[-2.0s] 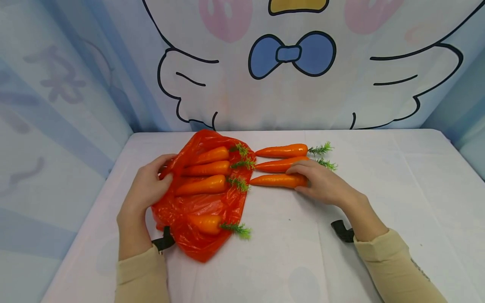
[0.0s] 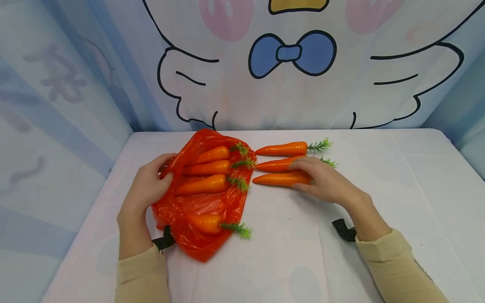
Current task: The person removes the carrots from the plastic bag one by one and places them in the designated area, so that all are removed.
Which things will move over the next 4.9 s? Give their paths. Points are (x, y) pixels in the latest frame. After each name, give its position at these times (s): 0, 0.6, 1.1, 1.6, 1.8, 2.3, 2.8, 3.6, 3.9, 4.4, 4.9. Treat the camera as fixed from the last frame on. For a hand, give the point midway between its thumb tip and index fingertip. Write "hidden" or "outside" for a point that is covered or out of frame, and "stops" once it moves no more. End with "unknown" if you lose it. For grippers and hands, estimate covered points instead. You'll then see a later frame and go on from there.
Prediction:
orange toy carrot: (203, 223) (203, 223) (203, 223) (203, 223) (203, 223) (203, 223) (203, 223) (202, 222) (202, 221) (202, 215) (206, 206)
right hand: (291, 178) (265, 180) (239, 186) (217, 196) (210, 200) (201, 210) (199, 218) (201, 223) (203, 222) (208, 214) (216, 206)

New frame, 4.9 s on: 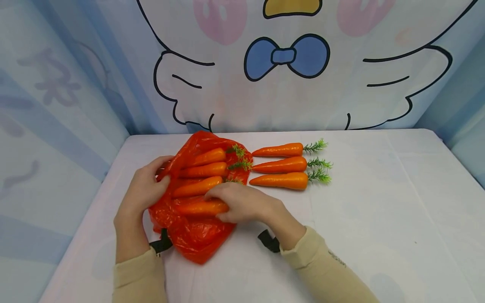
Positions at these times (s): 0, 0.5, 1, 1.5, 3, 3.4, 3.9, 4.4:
orange toy carrot: (203, 208) (213, 202) (232, 198) (247, 198) (275, 202) (277, 201) (280, 202) (285, 197)
right hand: (213, 207) (224, 200) (241, 198) (255, 198) (283, 203) (287, 201) (291, 203) (296, 199)

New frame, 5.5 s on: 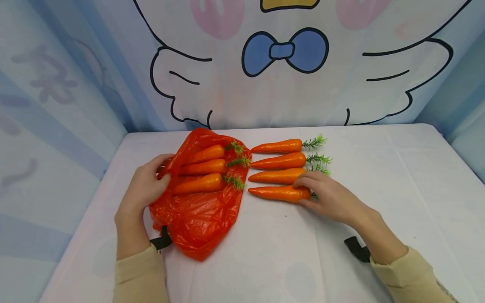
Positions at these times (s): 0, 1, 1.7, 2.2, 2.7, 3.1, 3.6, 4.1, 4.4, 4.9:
right hand: (298, 195) (297, 190) (254, 177) (227, 177) (205, 178) (198, 178) (201, 182) (205, 185) stops

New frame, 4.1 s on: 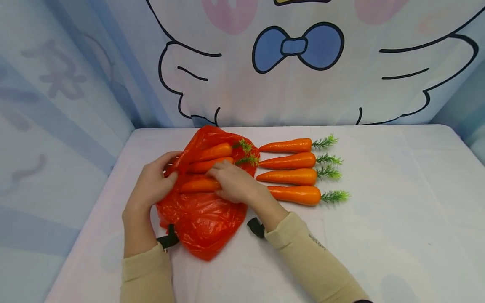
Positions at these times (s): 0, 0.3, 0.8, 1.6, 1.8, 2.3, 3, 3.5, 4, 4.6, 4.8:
orange toy carrot: (205, 184) (205, 185) (207, 183) (233, 175) (249, 171) (281, 162) (323, 150) (344, 148) (356, 150) (363, 156) (365, 153)
right hand: (212, 184) (213, 185) (215, 182) (244, 173) (256, 172) (289, 160) (326, 152) (346, 149) (359, 151) (365, 156) (367, 154)

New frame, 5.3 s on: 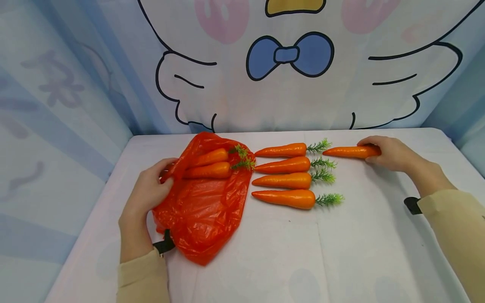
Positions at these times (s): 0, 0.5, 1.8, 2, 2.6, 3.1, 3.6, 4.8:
orange toy carrot: (357, 152) (355, 152) (346, 155) stops
right hand: (362, 152) (361, 152) (326, 144) (311, 142) (267, 142) (241, 149) (221, 157) (211, 175)

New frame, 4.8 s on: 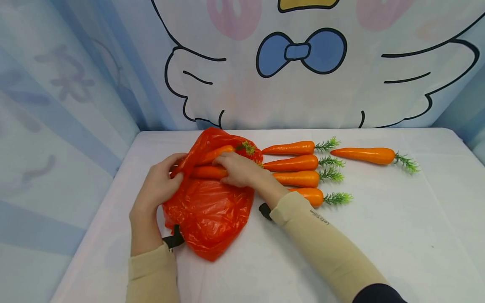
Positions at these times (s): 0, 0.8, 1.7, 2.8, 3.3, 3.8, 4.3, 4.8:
orange toy carrot: (211, 173) (219, 166) (259, 153) (336, 147) (358, 153) (370, 156) (373, 164) (371, 171)
right hand: (218, 173) (229, 165) (269, 154) (340, 150) (362, 154) (375, 158) (377, 164) (374, 172)

